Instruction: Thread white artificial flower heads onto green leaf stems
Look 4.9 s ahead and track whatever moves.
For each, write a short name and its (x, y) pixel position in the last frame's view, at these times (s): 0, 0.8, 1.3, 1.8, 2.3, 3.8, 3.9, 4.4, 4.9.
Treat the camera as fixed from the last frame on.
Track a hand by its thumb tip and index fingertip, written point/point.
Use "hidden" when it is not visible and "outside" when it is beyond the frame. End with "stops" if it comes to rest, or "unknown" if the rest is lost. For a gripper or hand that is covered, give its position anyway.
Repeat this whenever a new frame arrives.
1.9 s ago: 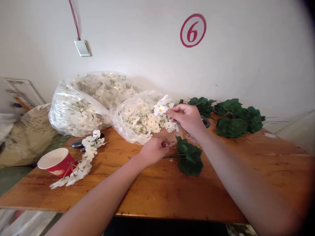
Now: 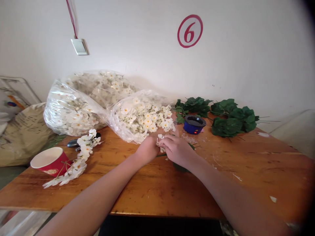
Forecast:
green leaf stem: (181, 163) (181, 153) (179, 151) (167, 151) (169, 154) stops
white flower sprig: (161, 142) (197, 111) (191, 113) (201, 106) (200, 112) (198, 136) (197, 136) stops
left hand: (160, 146)/(161, 150) (170, 152)/(167, 153) (166, 148)/(166, 149) (151, 147)/(152, 149) (175, 151)/(176, 149) (173, 146)/(173, 147) stops
right hand: (164, 144)/(161, 147) (197, 109)/(199, 112) (193, 111)/(194, 114) (202, 105)/(202, 108) (199, 110)/(199, 113) (191, 134)/(195, 138) (191, 134)/(195, 138) (192, 135)/(195, 138) (192, 140)/(188, 135)

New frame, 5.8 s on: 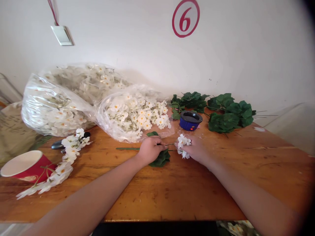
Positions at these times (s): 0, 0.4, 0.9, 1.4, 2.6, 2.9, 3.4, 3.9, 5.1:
white flower sprig: (184, 146) (183, 148) (178, 144) (178, 153) stops
white flower sprig: hidden hidden hidden (158, 121) (154, 135) (157, 135) (158, 137) (155, 140) (190, 108)
left hand: (167, 147)/(166, 149) (166, 147)/(165, 149) (165, 146)/(165, 148) (165, 147)/(164, 147) (157, 137)/(162, 133) (159, 140)/(164, 138) (163, 144)/(164, 142) (162, 144)/(158, 145) (167, 148)/(166, 146)
right hand: (176, 147)/(178, 147) (175, 149)/(176, 148) (180, 137)/(174, 127) (158, 123)/(161, 123) (161, 150)/(159, 122) (160, 144)/(158, 130) (163, 138)/(168, 135) (162, 146)/(160, 143) (189, 108)/(189, 111)

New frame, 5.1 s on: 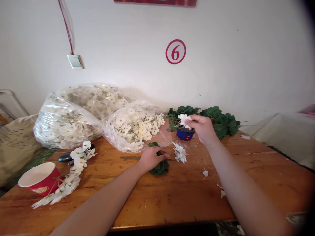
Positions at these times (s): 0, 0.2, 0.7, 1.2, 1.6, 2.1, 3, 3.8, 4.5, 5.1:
green leaf stem: (159, 165) (160, 165) (160, 166) (160, 164) (160, 164) (159, 157) (160, 162) (160, 162) (160, 161) (156, 159)
white flower sprig: (180, 153) (180, 153) (180, 153) (175, 147) (176, 149) (177, 151) (178, 150) (176, 149) (177, 154) (172, 155)
white flower sprig: (185, 121) (187, 118) (182, 122) (186, 117) (192, 107) (184, 121) (185, 139) (184, 140) (184, 147) (180, 149)
left hand: (168, 156)/(167, 154) (169, 158)/(167, 157) (168, 156)/(165, 157) (166, 156)/(166, 156) (169, 160)/(167, 159) (167, 155)/(168, 156) (166, 152)/(165, 154) (167, 152)/(165, 153) (165, 154)/(165, 155) (161, 155)/(163, 156)
right hand: (184, 121)/(184, 123) (185, 117)/(187, 119) (182, 121)/(184, 123) (185, 118)/(187, 119) (191, 107)/(193, 109) (182, 121)/(185, 122) (185, 138)/(185, 140) (183, 139)/(185, 142) (177, 153)/(181, 153) (174, 153)/(175, 153)

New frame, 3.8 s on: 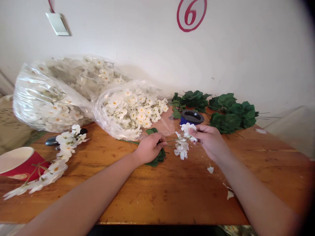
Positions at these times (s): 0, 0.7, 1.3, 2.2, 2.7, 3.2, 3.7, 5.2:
green leaf stem: (157, 154) (157, 153) (152, 149) (151, 150) (159, 148) (158, 144) (164, 142) (163, 152)
white flower sprig: (181, 148) (180, 152) (176, 155) (175, 156) (183, 148) (189, 148) (198, 143) hidden
white flower sprig: (188, 131) (188, 139) (180, 141) (180, 142) (189, 129) (193, 128) (196, 126) hidden
left hand: (166, 143)/(164, 145) (164, 145)/(163, 146) (159, 145)/(161, 147) (160, 146)/(161, 148) (156, 145)/(164, 141) (150, 134)/(158, 130) (174, 172)/(173, 174) (160, 152)/(158, 147)
right hand: (188, 130)/(189, 133) (178, 145)/(182, 145) (174, 144)/(175, 144) (173, 145)/(174, 146) (183, 130)/(183, 129) (187, 129)/(185, 129) (194, 128)/(193, 125) unknown

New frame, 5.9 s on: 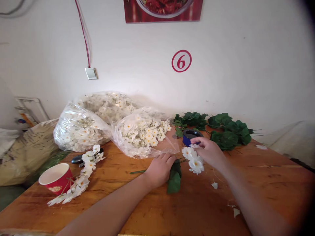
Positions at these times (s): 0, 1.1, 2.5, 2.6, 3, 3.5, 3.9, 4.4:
green leaf stem: (173, 174) (168, 170) (169, 173) (169, 173) (169, 173) (169, 170) stops
white flower sprig: hidden (164, 136) (166, 157) (165, 158) (162, 155) (190, 124) (190, 126) (192, 124)
left hand: (169, 168)/(176, 160) (171, 159)/(171, 156) unknown
right hand: (194, 149)/(191, 147) (171, 136)/(168, 135) (168, 163)/(160, 148) (168, 163)/(159, 151) (167, 157)/(163, 160) (188, 124)/(190, 126) (188, 126)/(190, 128) (190, 123)/(192, 125)

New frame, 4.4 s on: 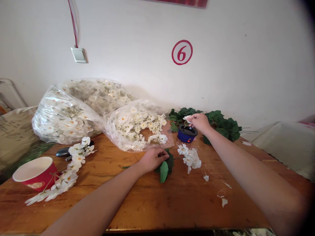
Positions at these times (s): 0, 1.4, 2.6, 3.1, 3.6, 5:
green leaf stem: (164, 165) (164, 165) (165, 163) (161, 169) (160, 172) (180, 149)
white flower sprig: (191, 160) (191, 160) (191, 160) (186, 162) (183, 165) (219, 156)
white flower sprig: (183, 150) (183, 150) (183, 150) (179, 154) hidden (212, 141)
white flower sprig: (188, 120) (181, 132) (182, 137) (178, 144) (176, 147) (197, 123)
left hand: (169, 156)/(167, 159) (169, 156)/(166, 157) (167, 153)/(165, 156) (167, 156)/(164, 160) (165, 158)/(161, 162) (161, 149)/(161, 151)
right hand: (186, 119)/(188, 121) (183, 132)/(185, 134) (184, 142)/(184, 137) (173, 152)/(179, 155) (170, 153)/(176, 157) (211, 127)/(210, 117)

